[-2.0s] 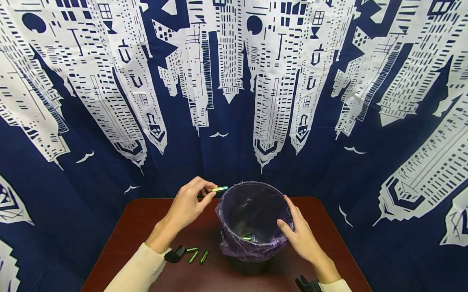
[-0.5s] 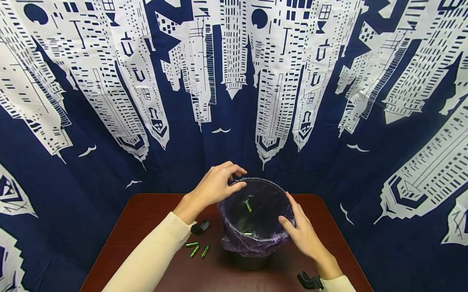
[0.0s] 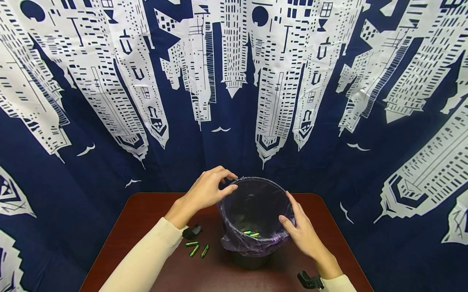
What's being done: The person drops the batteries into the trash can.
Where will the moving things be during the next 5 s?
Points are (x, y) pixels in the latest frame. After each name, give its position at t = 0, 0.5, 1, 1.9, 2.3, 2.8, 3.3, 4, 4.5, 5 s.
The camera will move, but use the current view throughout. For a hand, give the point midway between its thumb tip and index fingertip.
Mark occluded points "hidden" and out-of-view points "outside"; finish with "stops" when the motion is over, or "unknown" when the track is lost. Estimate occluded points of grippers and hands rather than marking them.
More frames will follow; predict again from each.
green and gold battery: (192, 243) (192, 243) (192, 243) (192, 243) (192, 243) (191, 241) (192, 242) (190, 241) (190, 238) (192, 223)
left hand: (241, 183) (234, 188) (221, 194) (200, 227) (198, 238) (197, 244) (197, 245) (195, 242) (195, 240) (199, 225)

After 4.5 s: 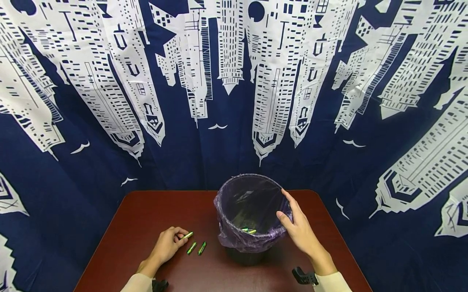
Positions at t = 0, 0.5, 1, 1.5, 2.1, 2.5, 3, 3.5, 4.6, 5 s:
green and gold battery: (187, 235) (189, 220) (195, 198) (202, 186) (216, 173) (225, 169) (240, 166) (249, 169) hidden hidden
left hand: (193, 238) (196, 222) (202, 199) (210, 185) (223, 173) (232, 170) (247, 168) (256, 171) (244, 176) (236, 182)

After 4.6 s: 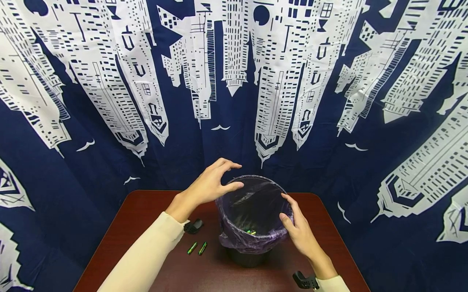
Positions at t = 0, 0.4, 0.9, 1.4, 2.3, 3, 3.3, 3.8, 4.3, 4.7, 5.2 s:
left hand: (247, 176) (238, 183) (227, 191) (215, 201) (201, 237) (202, 250) (201, 250) (199, 251) (199, 251) (199, 253) (199, 248)

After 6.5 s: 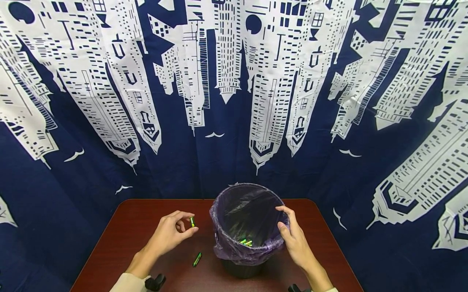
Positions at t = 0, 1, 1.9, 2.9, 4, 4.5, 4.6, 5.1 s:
green and gold battery: (192, 222) (211, 197) (237, 177) (235, 234) hidden hidden hidden hidden
left hand: (202, 223) (219, 199) (246, 179) (252, 177) (233, 193) (222, 198) (220, 199) (212, 213)

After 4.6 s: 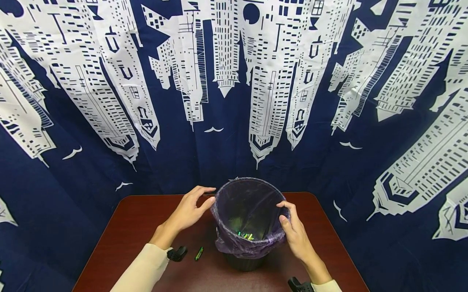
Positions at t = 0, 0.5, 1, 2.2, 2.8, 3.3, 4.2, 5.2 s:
green and gold battery: (199, 254) (199, 254) (199, 254) (199, 254) (199, 254) (199, 253) (198, 252) (197, 242)
left hand: (220, 194) (213, 209) (210, 228) (206, 254) (206, 253) (207, 255) (205, 253) (205, 243)

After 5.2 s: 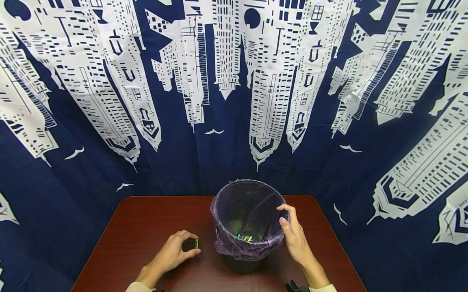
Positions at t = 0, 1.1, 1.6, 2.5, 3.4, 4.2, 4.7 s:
green and gold battery: (197, 243) (197, 228) (199, 216) (213, 193) (233, 178) (239, 231) (244, 234)
left hand: (205, 244) (205, 229) (207, 217) (221, 195) (241, 180) (255, 175) (255, 176)

